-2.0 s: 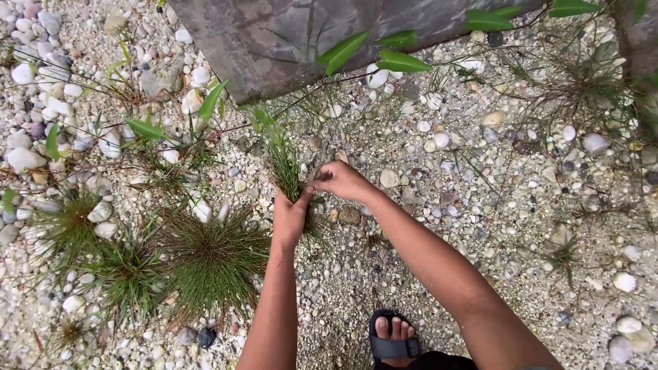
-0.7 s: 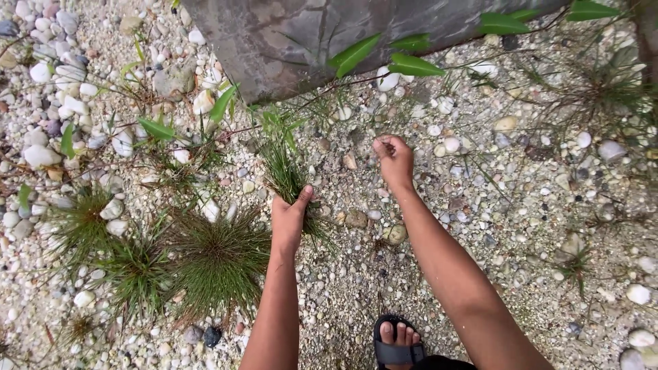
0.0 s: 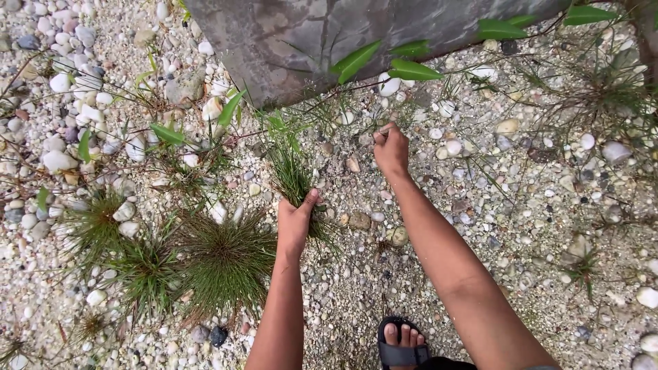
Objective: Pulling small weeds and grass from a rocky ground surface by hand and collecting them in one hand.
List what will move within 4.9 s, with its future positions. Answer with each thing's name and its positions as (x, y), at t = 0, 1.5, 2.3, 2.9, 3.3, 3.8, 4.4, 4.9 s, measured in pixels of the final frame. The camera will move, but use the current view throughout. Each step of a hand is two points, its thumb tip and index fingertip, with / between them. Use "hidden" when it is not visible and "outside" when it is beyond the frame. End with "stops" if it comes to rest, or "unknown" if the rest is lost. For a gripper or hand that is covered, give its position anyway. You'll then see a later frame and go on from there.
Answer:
bunch of green grass and weeds: (292, 179) (287, 160) (295, 159) (288, 169) (290, 171) (313, 181) (323, 184) (282, 175)
left hand: (311, 202)/(311, 209) (309, 178)/(311, 184) (317, 180)/(317, 189) (311, 187)/(303, 202) (312, 193)/(313, 203) (336, 200)/(330, 208) (341, 208)/(337, 216) (305, 190)/(311, 197)
right hand: (375, 137)/(379, 138) (363, 147)/(356, 142) (362, 161)/(363, 158) (373, 153)/(367, 151) (374, 142)/(365, 135) (340, 196)/(350, 188) (357, 190)/(352, 175) (374, 137)/(386, 125)

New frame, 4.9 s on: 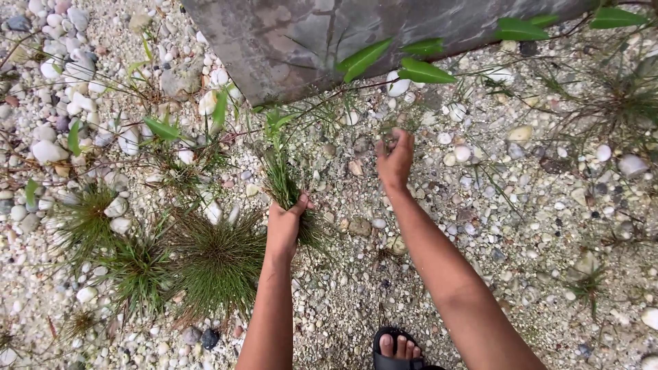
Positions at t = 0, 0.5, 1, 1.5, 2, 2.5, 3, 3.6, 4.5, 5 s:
bunch of green grass and weeds: (282, 183) (286, 184) (286, 185) (309, 178) (276, 192) (291, 189) (264, 187) (267, 182) (281, 174) (282, 176)
left hand: (305, 199)/(311, 207) (307, 201)/(313, 211) (304, 202)/(311, 215) (338, 205)/(321, 205) (297, 198)/(303, 199) (309, 199)/(316, 215) (283, 183)/(291, 194) (287, 183)/(295, 196) (299, 184)/(308, 185) (306, 191)/(303, 185)
right hand: (380, 142)/(393, 131) (378, 119)/(377, 124) (398, 133)/(389, 140) (337, 200)/(327, 197) (321, 213)/(311, 194) (337, 209)/(323, 202) (378, 145)/(381, 126) (325, 117)/(324, 115) (327, 158)/(323, 174) (306, 204)/(307, 192)

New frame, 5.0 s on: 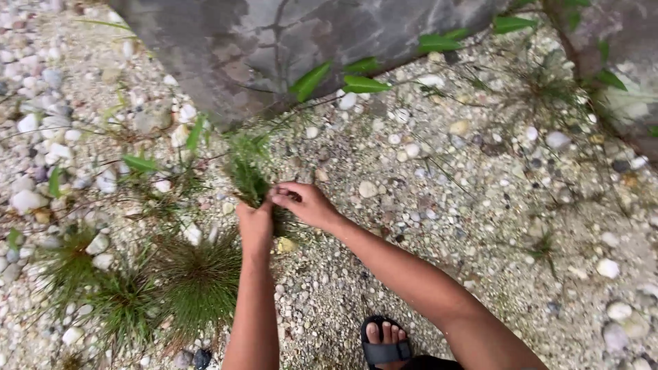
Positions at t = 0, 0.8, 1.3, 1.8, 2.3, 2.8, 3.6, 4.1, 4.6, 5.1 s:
bunch of green grass and weeds: (250, 183) (224, 187) (251, 181) (243, 185) (246, 183) (254, 184) (251, 185) (236, 188) (198, 185) (237, 168)
left hand: (273, 193)/(270, 190) (243, 187)/(246, 186) (271, 187)/(279, 193) (263, 190)/(271, 194) (265, 193)/(272, 195) (279, 196)/(281, 201) (264, 201)/(271, 207) (252, 198)/(263, 208) (221, 189)/(228, 193) (255, 178)/(260, 180)
right hand: (271, 201)/(272, 192) (307, 200)/(304, 201) (309, 135)/(315, 119) (280, 132)/(286, 120) (287, 130)/(283, 122) (303, 164)/(302, 170) (276, 221)/(278, 222) (271, 217)/(269, 220) (291, 216)/(292, 218) (280, 203)/(279, 206)

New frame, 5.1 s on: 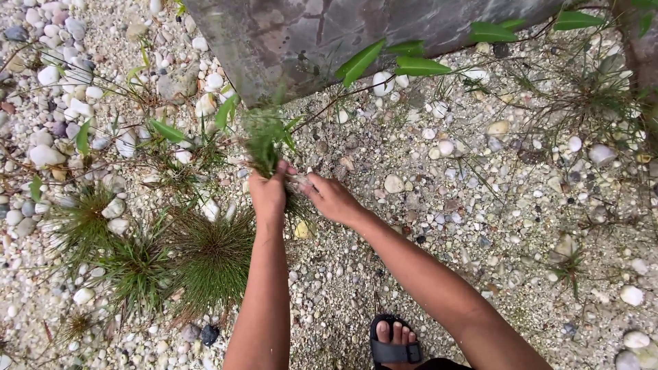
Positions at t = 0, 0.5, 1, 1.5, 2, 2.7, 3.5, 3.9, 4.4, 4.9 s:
bunch of green grass and weeds: (265, 149) (229, 159) (239, 165) (243, 166) (272, 162) (278, 162) (287, 169) (241, 173) (228, 163) (237, 164)
flat pinkish stone: hidden hidden hidden hidden (339, 109) hidden hidden hidden (336, 105) (329, 100)
left hand: (284, 162)/(288, 165) (252, 156)/(259, 159) (265, 173)/(272, 177) (267, 170)/(276, 175) (295, 177)/(301, 181) (297, 173)/(307, 181) (302, 182)/(308, 187) (263, 177)/(271, 184) (254, 166)/(263, 173) (259, 168)/(268, 175)
right hand: (306, 191)/(304, 194) (345, 141)/(344, 127) (320, 94)/(326, 86) (334, 106)/(323, 101) (341, 143)/(332, 130) (317, 184)/(299, 169) (311, 179)/(311, 159) (316, 177)/(318, 157) (342, 116)/(349, 103) (340, 110)/(343, 96)

